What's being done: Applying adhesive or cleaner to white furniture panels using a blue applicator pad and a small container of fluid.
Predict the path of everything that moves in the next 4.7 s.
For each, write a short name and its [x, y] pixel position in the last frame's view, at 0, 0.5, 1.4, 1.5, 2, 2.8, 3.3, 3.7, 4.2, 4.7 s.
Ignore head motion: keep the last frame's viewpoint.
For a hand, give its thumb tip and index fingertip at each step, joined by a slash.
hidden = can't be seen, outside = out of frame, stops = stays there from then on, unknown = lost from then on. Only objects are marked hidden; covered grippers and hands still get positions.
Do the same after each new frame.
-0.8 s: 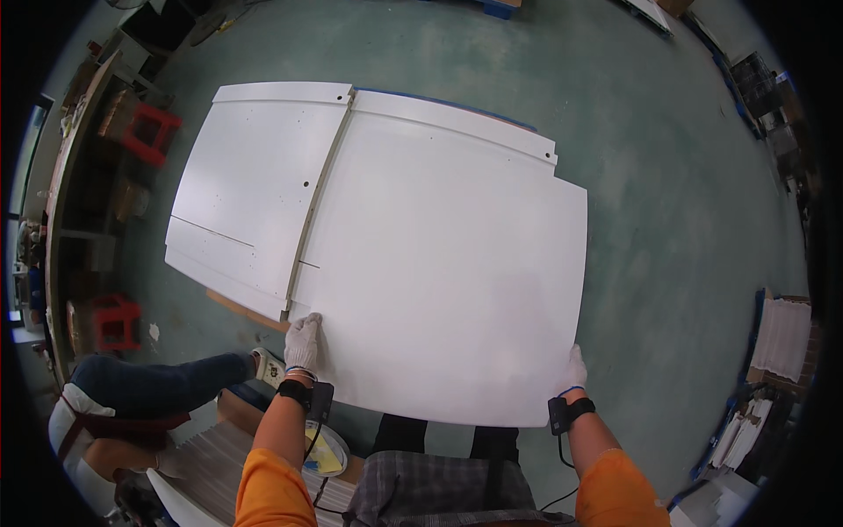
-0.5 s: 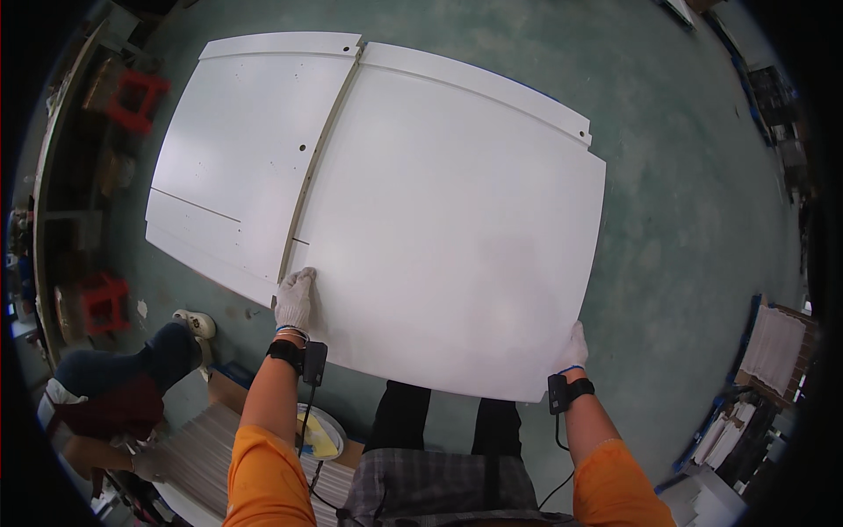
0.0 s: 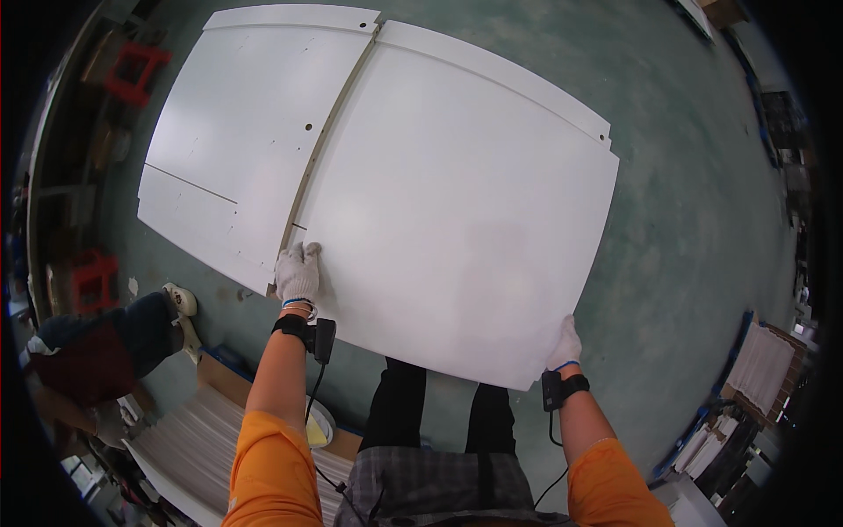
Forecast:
large white notched furniture panel: [454, 204] [451, 206] [443, 204] [436, 206] [427, 219] [441, 263] stops
left hand: [312, 248]/[301, 247] [349, 317]/[338, 322] [346, 307]/[346, 312] [345, 310]/[344, 313] [348, 337]/[348, 343] outside outside outside outside outside
right hand: [571, 314]/[552, 311] [556, 312]/[545, 311] [540, 312]/[538, 314] [538, 311]/[538, 313] [544, 312]/[560, 305] [576, 334]/[581, 335] [507, 471]/[516, 457] outside outside outside

